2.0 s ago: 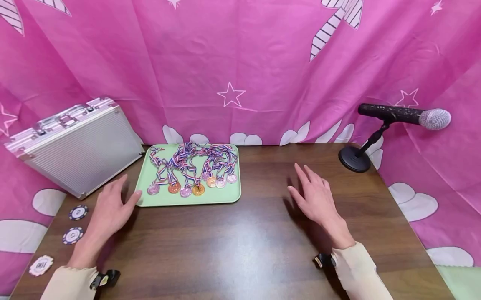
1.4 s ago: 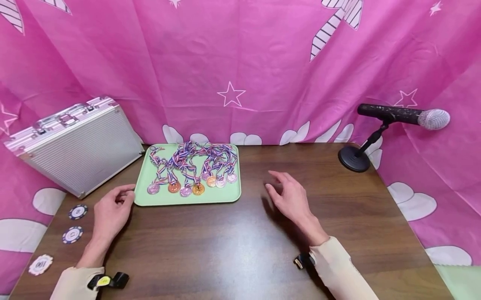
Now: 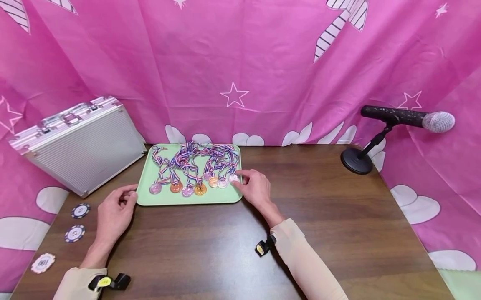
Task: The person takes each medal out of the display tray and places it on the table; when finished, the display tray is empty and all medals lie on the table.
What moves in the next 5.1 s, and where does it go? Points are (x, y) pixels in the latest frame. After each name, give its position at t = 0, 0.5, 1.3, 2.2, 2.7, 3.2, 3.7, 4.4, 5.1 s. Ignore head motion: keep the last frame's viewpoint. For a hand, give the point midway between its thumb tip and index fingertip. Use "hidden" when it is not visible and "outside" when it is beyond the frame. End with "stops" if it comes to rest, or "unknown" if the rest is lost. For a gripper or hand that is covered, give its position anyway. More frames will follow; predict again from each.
silver medal with striped ribbon: (234, 179) (235, 179) (254, 153) (287, 134) (272, 185) (273, 188) stops
right hand: (226, 177) (229, 176) (249, 148) (284, 133) (266, 180) (269, 185) (269, 180) (228, 183) (215, 182)

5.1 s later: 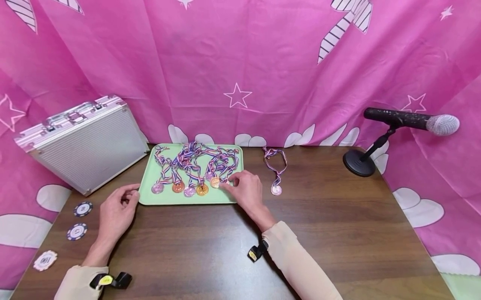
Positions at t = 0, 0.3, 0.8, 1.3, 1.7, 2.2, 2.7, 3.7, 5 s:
silver medal with striped ribbon: (224, 184) (225, 184) (227, 184) (238, 172) (248, 152) (259, 137) (305, 116) (295, 181) (293, 188)
right hand: (217, 182) (216, 183) (220, 181) (233, 168) (244, 146) (257, 131) (302, 111) (290, 177) (288, 183)

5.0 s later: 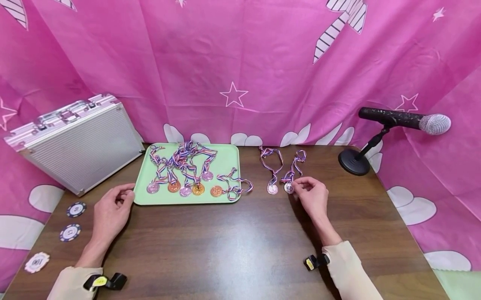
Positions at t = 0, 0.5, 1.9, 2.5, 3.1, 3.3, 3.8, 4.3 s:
bronze medal with striped ribbon: (216, 192) (216, 192) (214, 193) (219, 193) (220, 192) (220, 190) (239, 176) (298, 143)
right hand: (284, 182) (254, 187) (205, 190) (209, 189) (211, 189) (211, 183) (230, 170) (290, 133)

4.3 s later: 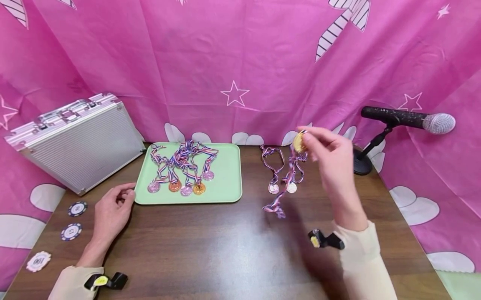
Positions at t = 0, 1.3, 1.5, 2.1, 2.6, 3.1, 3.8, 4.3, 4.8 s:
bronze medal with striped ribbon: (300, 143) (312, 187) (311, 186) (306, 187) stops
right hand: (291, 132) (305, 178) (305, 177) (298, 177) (299, 176) (272, 181) (224, 183) (207, 176) (200, 172)

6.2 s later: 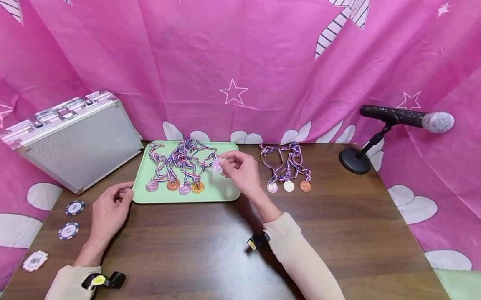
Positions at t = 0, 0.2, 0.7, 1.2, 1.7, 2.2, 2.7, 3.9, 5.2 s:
silver medal with striped ribbon: (218, 166) (222, 157) (260, 134) (340, 105) (332, 152) (319, 179) (318, 184) stops
right hand: (213, 160) (217, 153) (256, 129) (334, 103) (326, 150) (312, 176) (312, 181) (264, 173) (192, 186)

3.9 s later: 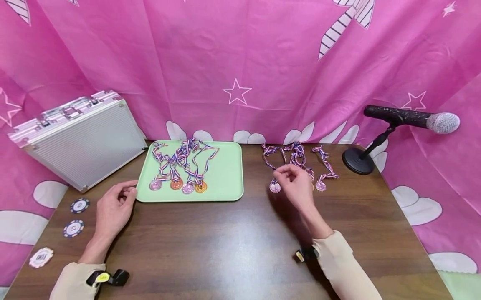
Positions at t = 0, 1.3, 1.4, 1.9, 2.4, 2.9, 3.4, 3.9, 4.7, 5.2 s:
gold medal with striped ribbon: (201, 187) (201, 187) (201, 187) (208, 186) (211, 186) (232, 164) (261, 147) (272, 132) (262, 185) (262, 189)
right hand: (267, 173) (195, 185) (194, 185) (200, 185) (207, 184) (228, 161) (257, 142) (266, 132) (256, 181) (259, 185)

